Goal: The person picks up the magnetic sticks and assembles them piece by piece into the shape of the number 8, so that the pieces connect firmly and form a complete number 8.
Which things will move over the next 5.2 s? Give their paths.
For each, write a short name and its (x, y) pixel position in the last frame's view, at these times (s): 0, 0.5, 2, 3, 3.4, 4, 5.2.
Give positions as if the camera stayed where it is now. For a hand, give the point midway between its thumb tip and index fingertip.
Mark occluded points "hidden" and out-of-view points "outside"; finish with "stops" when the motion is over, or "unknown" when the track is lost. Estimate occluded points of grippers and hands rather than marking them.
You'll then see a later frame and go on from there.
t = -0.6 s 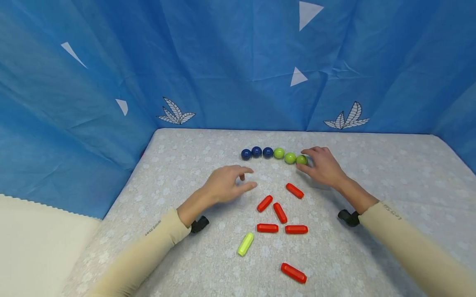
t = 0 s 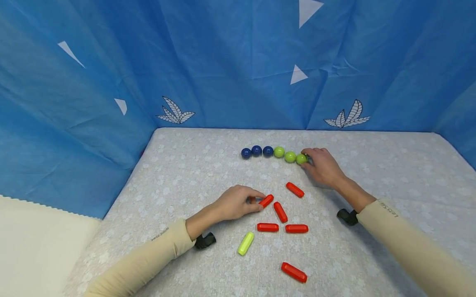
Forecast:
green magnetic ball: (301, 159) (302, 159) (279, 180) stops
red magnetic stick: (266, 202) (266, 201) (266, 201) (265, 200) (263, 192) (267, 179) (267, 179)
left hand: (265, 205) (266, 204) (266, 204) (265, 203) (259, 195) (263, 180) (246, 151)
right hand: (304, 159) (304, 161) (279, 183) stops

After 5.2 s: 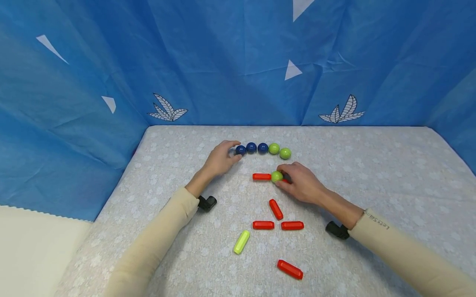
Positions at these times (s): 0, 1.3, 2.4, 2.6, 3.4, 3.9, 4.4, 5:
blue magnetic ball: (241, 150) (239, 166) (247, 176) stops
red magnetic stick: (263, 225) (263, 225) (263, 225) (263, 225) (263, 225) (263, 225) (263, 224) (254, 203)
left hand: (240, 149) (239, 166) (247, 176) (247, 176) (245, 178) (261, 221) (261, 227) (251, 205)

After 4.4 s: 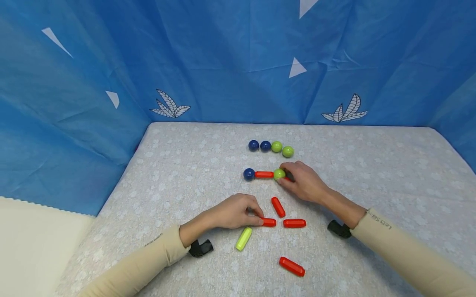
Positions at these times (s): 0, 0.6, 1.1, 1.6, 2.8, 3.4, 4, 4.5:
red magnetic stick: (266, 222) (256, 201) (238, 184) (240, 185) (248, 188) stops
left hand: (264, 224) (254, 203) (235, 184) (239, 185) (245, 181) (241, 155) (255, 143) (256, 145)

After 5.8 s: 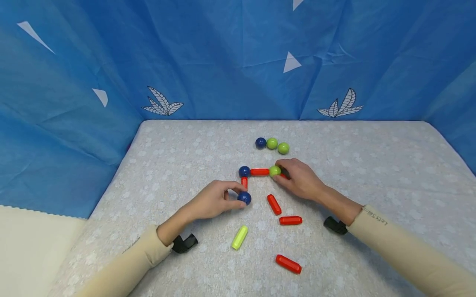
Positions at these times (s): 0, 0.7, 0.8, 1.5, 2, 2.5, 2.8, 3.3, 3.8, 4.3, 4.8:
right hand: (275, 175) (274, 175) (274, 175) (274, 175) (274, 175) (274, 175) (274, 175) (275, 175) (271, 200) (272, 209) (271, 207)

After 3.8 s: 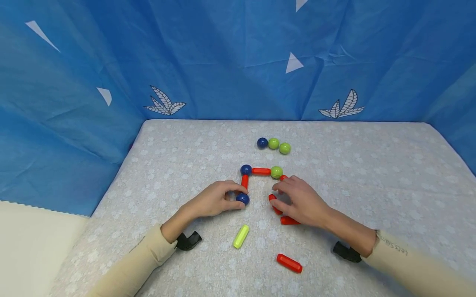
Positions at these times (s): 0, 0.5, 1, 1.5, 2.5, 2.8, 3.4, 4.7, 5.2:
red magnetic stick: (275, 204) (275, 203) (274, 202) (266, 202) (259, 202) stops
right hand: (272, 199) (273, 209) (272, 207) (264, 206) (258, 205) (259, 205) (281, 158) (286, 148) (287, 149)

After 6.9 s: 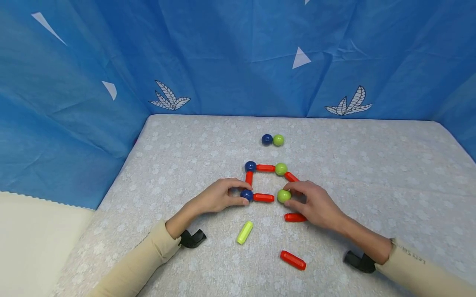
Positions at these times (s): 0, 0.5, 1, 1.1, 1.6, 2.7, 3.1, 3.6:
right hand: (284, 200) (281, 203) (281, 203) (281, 203) (281, 201) (297, 183) (296, 183) (288, 187)

